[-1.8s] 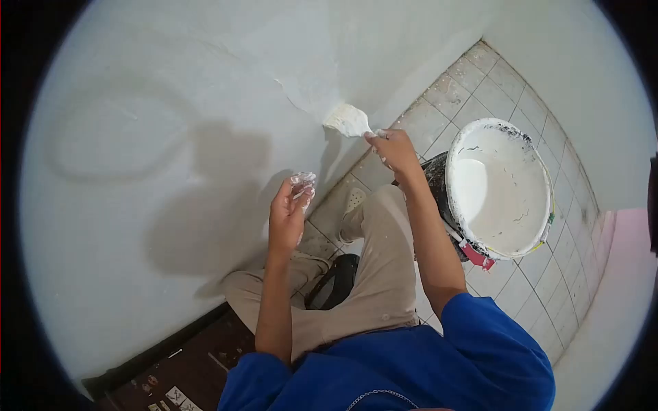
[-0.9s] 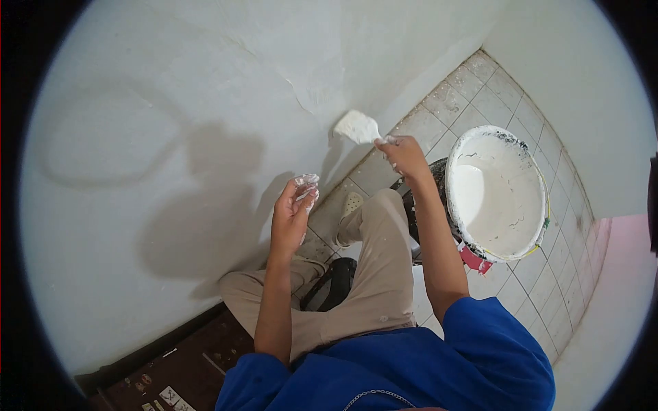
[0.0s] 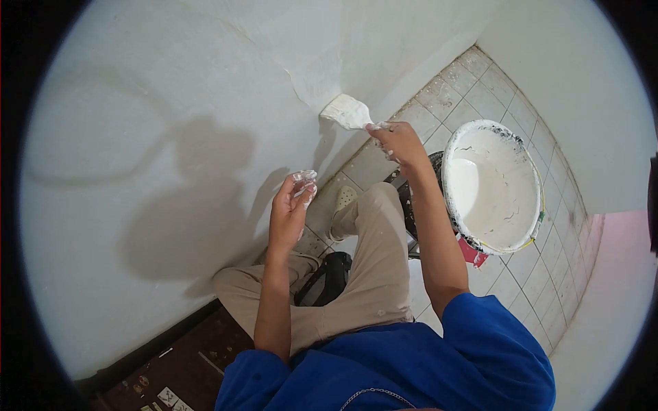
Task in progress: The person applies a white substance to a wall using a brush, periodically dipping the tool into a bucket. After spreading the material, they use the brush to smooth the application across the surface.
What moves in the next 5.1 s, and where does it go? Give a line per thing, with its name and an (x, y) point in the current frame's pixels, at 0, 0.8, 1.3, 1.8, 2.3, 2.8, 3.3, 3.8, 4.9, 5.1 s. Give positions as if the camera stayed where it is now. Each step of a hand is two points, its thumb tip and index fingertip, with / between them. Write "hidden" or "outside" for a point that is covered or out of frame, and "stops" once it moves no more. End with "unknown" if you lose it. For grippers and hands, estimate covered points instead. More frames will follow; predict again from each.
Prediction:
white paint-covered brush: (355, 116) (343, 140) (361, 140) (362, 131) (365, 123) (366, 116) (360, 128) (349, 141) (350, 150) (346, 149)
right hand: (368, 129)/(376, 144) (349, 145)/(357, 153) (368, 144)/(377, 153) (371, 138)/(380, 148) (372, 130)/(384, 140) (376, 127)/(383, 138) (371, 138)/(376, 150) (355, 148)/(361, 156) (354, 154)/(362, 162) (350, 152)/(358, 161)

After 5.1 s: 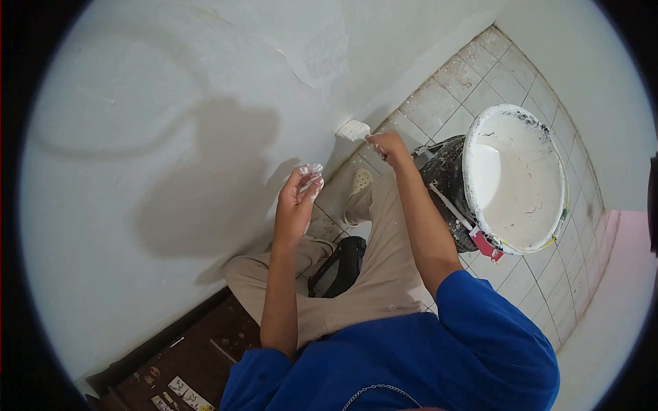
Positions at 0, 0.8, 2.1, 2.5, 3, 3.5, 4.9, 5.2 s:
white paint-covered brush: (359, 133) (378, 94) (352, 116) (351, 90) (341, 91) (344, 109) (351, 135) (340, 121)
right hand: (363, 136)/(372, 145) (392, 109)/(399, 124) (367, 130)/(369, 141) (369, 112)/(364, 120) (361, 114)/(356, 124) (362, 128)/(360, 136) (363, 142)/(369, 153) (356, 134)/(361, 147)

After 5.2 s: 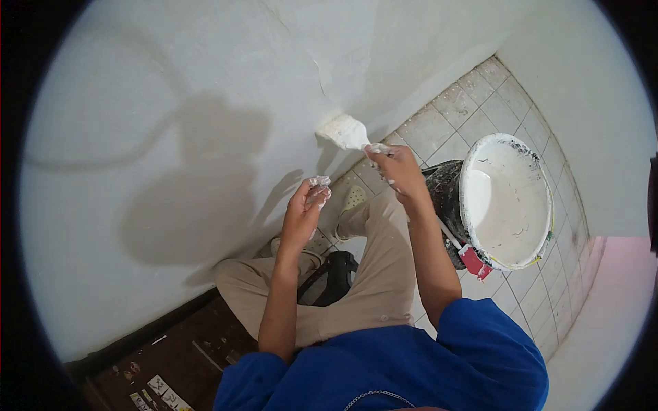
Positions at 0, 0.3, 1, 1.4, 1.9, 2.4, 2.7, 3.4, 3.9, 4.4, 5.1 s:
white paint-covered brush: (353, 137) (354, 154) (353, 155) (357, 150) (354, 156) (357, 158) (340, 159) (350, 133) (347, 141) (349, 133) (340, 158)
left hand: (325, 193)/(327, 182) (326, 194)/(327, 182) (324, 192)/(326, 181) (326, 195)/(327, 184) (324, 196)/(325, 184) (324, 200)/(326, 189) (323, 198)/(325, 188) (321, 200)/(323, 189) (319, 198)/(321, 188) (322, 197)/(323, 187) (306, 201)/(307, 193)
right hand: (366, 150)/(369, 163) (364, 161)/(369, 173) (366, 165)/(365, 174) (369, 163)/(368, 170) (369, 174)/(372, 163) (370, 179)/(374, 174) (349, 168)/(354, 176) (367, 153)/(369, 167) (362, 159)/(362, 171) (368, 151)/(367, 166) (353, 168)/(357, 183)

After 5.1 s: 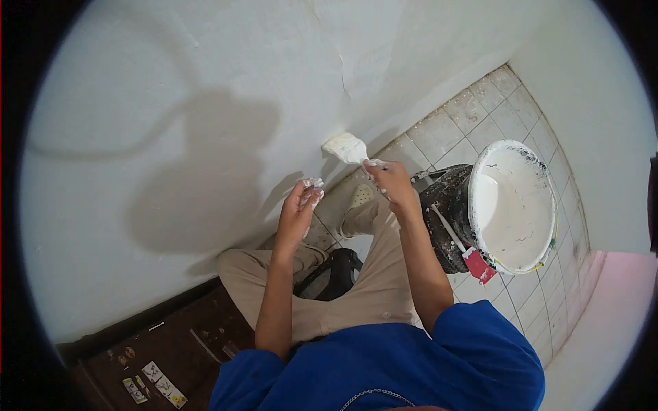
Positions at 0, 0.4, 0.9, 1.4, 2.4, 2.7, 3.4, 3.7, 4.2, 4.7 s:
white paint-covered brush: (354, 153) (350, 154) (352, 153) (355, 153) (369, 109) (354, 143) (346, 151) (358, 123) (346, 161) (342, 156)
right hand: (366, 163)/(368, 178) (361, 163)/(363, 175) (365, 166)/(369, 179) (366, 165)/(366, 178) (393, 135)/(384, 143) (367, 160)/(366, 174) (359, 165)/(358, 177) (376, 143)/(371, 155) (359, 173)/(361, 189) (354, 172)/(355, 182)

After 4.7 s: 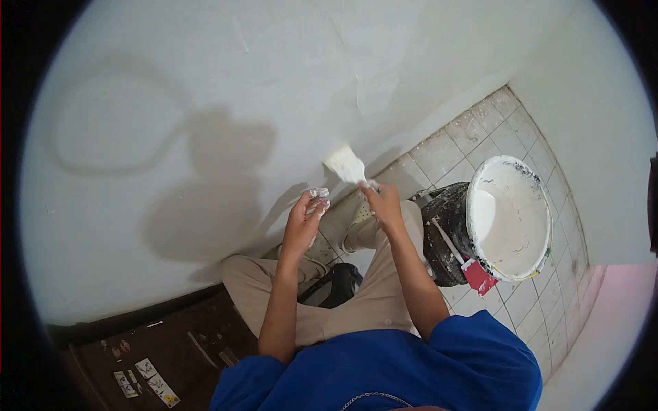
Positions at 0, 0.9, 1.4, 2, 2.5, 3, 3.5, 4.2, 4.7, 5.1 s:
white paint-covered brush: (351, 169) (352, 162) (345, 188) (351, 188) (353, 171) (357, 140) (460, 165) (496, 232) (503, 233) (525, 246)
left hand: (324, 202)/(325, 193) (319, 207)/(320, 198) (315, 204)/(317, 196) (313, 210)/(315, 201) (316, 206)/(318, 197) (316, 209)/(318, 199) (328, 210)/(331, 200) (476, 242)/(478, 226) (482, 256)/(483, 238) (469, 274)/(474, 255)
right hand: (361, 184)/(361, 193) (363, 177)/(361, 185) (353, 197)/(353, 204) (358, 194)/(357, 202) (363, 183)/(364, 191) (372, 163)/(366, 169) (476, 193)/(467, 197) (507, 238)/(511, 236) (512, 240)/(517, 238) (530, 266)/(533, 262)

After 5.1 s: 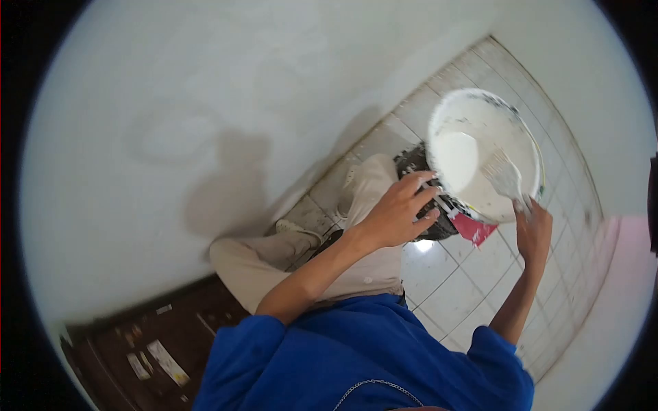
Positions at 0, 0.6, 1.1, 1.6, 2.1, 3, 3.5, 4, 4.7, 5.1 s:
white paint-covered brush: (507, 180) (372, 139) (310, 158) (305, 152) (304, 150) (297, 149) (306, 157) (299, 145) stops
left hand: (435, 214)/(437, 193) (291, 206)/(290, 192) (274, 208)/(276, 206) (284, 207)/(285, 204) (287, 208)/(287, 206) stops
right hand: (515, 203)/(521, 199) (389, 166)/(388, 163) (319, 167)/(324, 178) (315, 162)/(320, 171) (314, 161)/(317, 168) (308, 162)/(310, 170) (315, 165)/(318, 173) (310, 156)/(313, 165) stops

